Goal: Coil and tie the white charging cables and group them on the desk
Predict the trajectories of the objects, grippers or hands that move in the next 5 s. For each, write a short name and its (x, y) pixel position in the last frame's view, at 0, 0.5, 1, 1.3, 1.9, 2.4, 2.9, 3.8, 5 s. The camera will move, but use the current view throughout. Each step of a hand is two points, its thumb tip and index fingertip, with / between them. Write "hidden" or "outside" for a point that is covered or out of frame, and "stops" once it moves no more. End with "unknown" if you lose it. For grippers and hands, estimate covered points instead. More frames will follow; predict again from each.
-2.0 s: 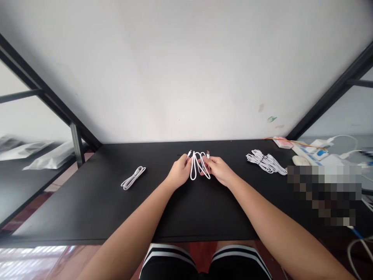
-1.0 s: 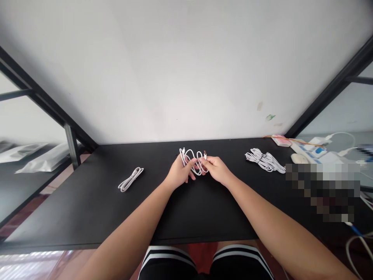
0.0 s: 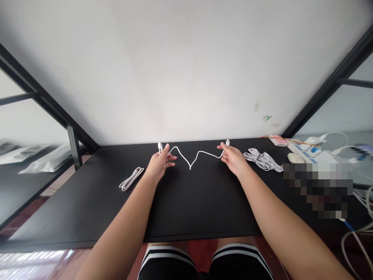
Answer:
white charging cable: (191, 164) (196, 157) (200, 158) (196, 161) (195, 163) (190, 165) (197, 159) (191, 161) (191, 159)
left hand: (170, 145)/(169, 154) (168, 150)/(170, 153) (170, 149)/(173, 151) (169, 147)/(177, 151) (175, 152)/(178, 153) (184, 151)/(182, 160) (197, 159)/(193, 160) (196, 161)/(187, 164) (199, 160)/(195, 160)
right hand: (221, 142)/(218, 148) (230, 139)/(222, 146) (231, 138)/(228, 146) (217, 146)/(213, 151) (213, 151)/(211, 152) (204, 155)/(201, 152) (204, 154)/(203, 152) (200, 159)/(197, 164) (193, 168)/(193, 173)

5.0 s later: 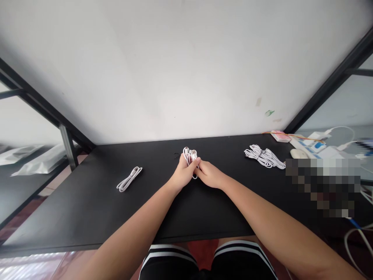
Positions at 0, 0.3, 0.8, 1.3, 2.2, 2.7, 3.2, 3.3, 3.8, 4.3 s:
white charging cable: (191, 157) (193, 157) (204, 152) (208, 150) (207, 153) (206, 150) (205, 150) (206, 150) (199, 152) (196, 154)
black twist tie: (177, 156) (177, 156) hidden hidden hidden hidden hidden hidden (188, 165) (196, 162)
left hand: (199, 158)/(195, 159) (201, 160)/(202, 157) (187, 155)/(180, 145) (181, 160)/(181, 155) (177, 160)/(173, 162) (178, 165)/(175, 168) (177, 167)/(175, 170) (179, 165)/(176, 169) (191, 161)/(189, 164) (195, 160)/(193, 163)
right hand: (193, 166)/(193, 172) (193, 168)/(189, 167) (202, 158)/(199, 155) (205, 155)/(202, 152) (204, 157)/(205, 159) (207, 157)/(203, 154) (206, 156)/(202, 156) (206, 156)/(201, 155) (201, 158)/(202, 157) (199, 158)/(198, 163)

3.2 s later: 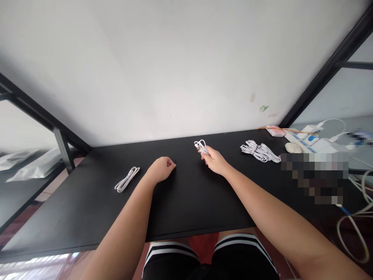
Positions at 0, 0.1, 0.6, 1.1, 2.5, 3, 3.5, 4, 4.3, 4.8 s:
white charging cable: (202, 148) (202, 147) (196, 150) (193, 152) (192, 154) (191, 155) (192, 155) (186, 153) (189, 155) (189, 155)
black twist tie: hidden hidden (184, 163) (193, 160) (193, 156) (192, 156) hidden hidden hidden hidden
left hand: (175, 166)/(173, 168) (176, 164)/(174, 167) (188, 159)/(186, 162) (192, 158)/(190, 161) (194, 158)/(188, 159) (196, 159)/(195, 157) (198, 159)/(200, 162) (193, 155)/(194, 158) (193, 156)/(193, 161) (194, 157)/(196, 164)
right hand: (203, 154)/(199, 153) (202, 153)/(198, 153) (197, 155)/(199, 155) (195, 156)/(194, 161) (195, 161)/(188, 156) (195, 161)/(187, 152) (193, 163)/(189, 159) (192, 161)/(189, 155) (194, 156)/(192, 156) (194, 158)/(193, 158)

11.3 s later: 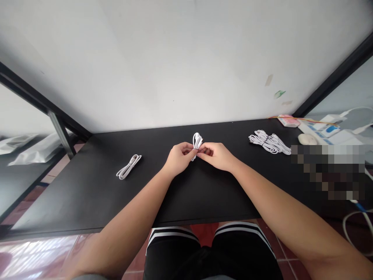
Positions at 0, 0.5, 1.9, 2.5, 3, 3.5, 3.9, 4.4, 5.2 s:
left hand: (199, 150)/(197, 151) (198, 152)/(197, 153) (199, 154)/(197, 155) (199, 151)/(197, 152) (199, 150)/(198, 150) (200, 147)/(200, 157) (196, 148)/(196, 155) (193, 142)/(192, 153) (201, 145)/(199, 149)

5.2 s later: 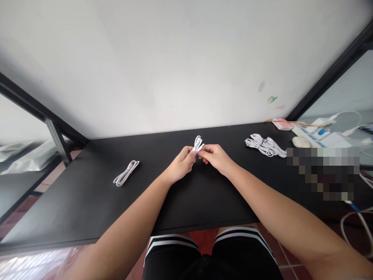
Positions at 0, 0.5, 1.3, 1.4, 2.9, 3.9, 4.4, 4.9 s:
white charging cable: (198, 145) (192, 148) (191, 148) (191, 148) (196, 148) (191, 149) (186, 147) (150, 163)
black twist tie: (197, 152) (195, 153) (194, 152) (194, 152) (197, 153) (194, 154) (184, 149) hidden
left hand: (198, 150)/(197, 154) (196, 151)/(193, 154) (196, 149)/(193, 154) (196, 149)/(193, 154) (198, 153)/(199, 153) (194, 147)/(194, 155) (187, 151)/(186, 154) (148, 167)/(147, 166)
right hand: (196, 153)/(196, 155) (195, 153)/(194, 157) (196, 156)/(194, 157) (197, 156)/(195, 157) (197, 156)/(196, 157) (199, 153)/(196, 158) (203, 150)/(202, 151) (205, 149)/(204, 152)

